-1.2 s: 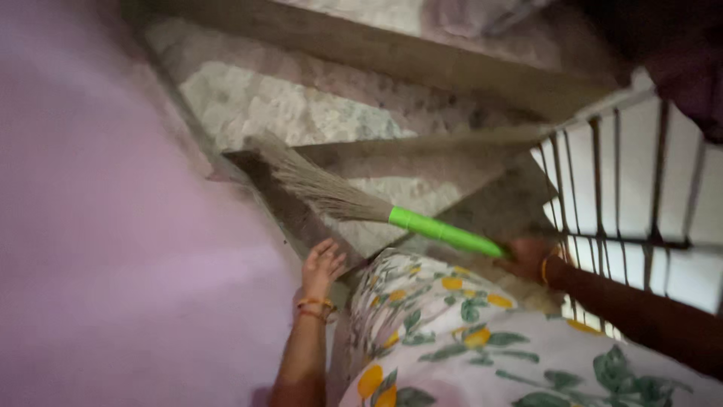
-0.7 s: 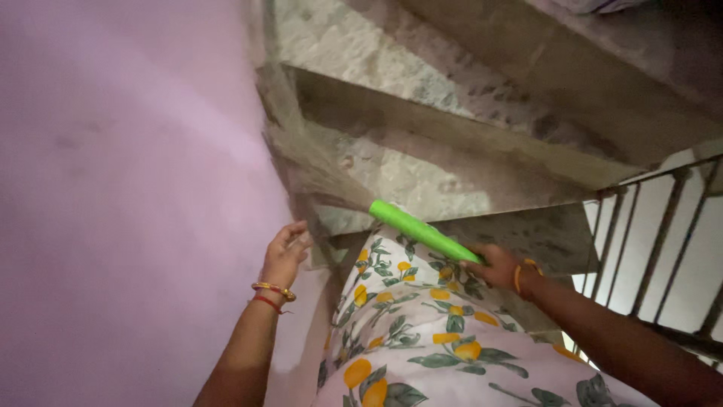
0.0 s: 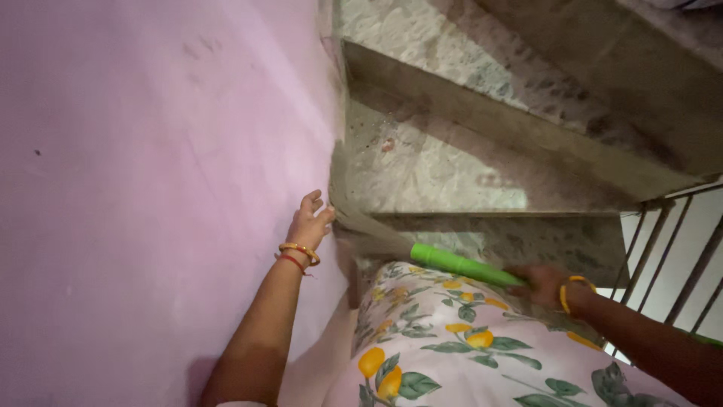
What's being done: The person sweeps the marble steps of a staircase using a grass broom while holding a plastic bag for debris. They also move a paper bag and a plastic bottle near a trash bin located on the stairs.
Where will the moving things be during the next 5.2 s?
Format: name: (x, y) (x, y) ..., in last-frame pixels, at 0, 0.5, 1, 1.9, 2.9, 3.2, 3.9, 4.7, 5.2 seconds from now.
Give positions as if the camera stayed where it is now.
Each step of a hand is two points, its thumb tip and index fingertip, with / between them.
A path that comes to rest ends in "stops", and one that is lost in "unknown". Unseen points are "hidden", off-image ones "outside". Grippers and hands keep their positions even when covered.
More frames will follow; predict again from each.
grass broom with green handle: (421, 253) (422, 253) (442, 193) (435, 162) (445, 137) (430, 142) (449, 179) (460, 156) (434, 160)
left hand: (331, 209)/(316, 192) (324, 209)/(311, 198) (331, 211)/(328, 201) (327, 211)/(320, 198) (325, 205)/(325, 196) (328, 207)/(328, 199) (334, 220)/(330, 212) (363, 236)/(362, 227) (370, 247)/(371, 237)
right hand: (510, 289)/(507, 267) (511, 301)/(506, 284) (504, 262)/(509, 250) (478, 214)/(483, 206) (482, 198)/(485, 171) (479, 184)/(467, 162) (495, 233)/(496, 207) (494, 219)/(499, 192) (498, 195)/(476, 173)

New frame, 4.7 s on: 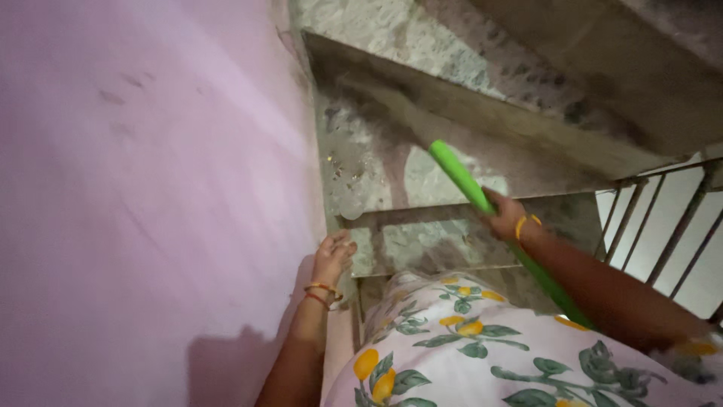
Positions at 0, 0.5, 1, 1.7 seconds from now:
grass broom with green handle: (442, 153) (415, 160) (467, 182) (497, 182)
left hand: (348, 246)/(346, 235) (357, 256)/(356, 244) (371, 268)/(370, 258) (436, 246)/(434, 234)
right hand: (480, 217)/(483, 188) (483, 194)/(459, 171) (514, 237)/(513, 207) (534, 227)/(527, 205)

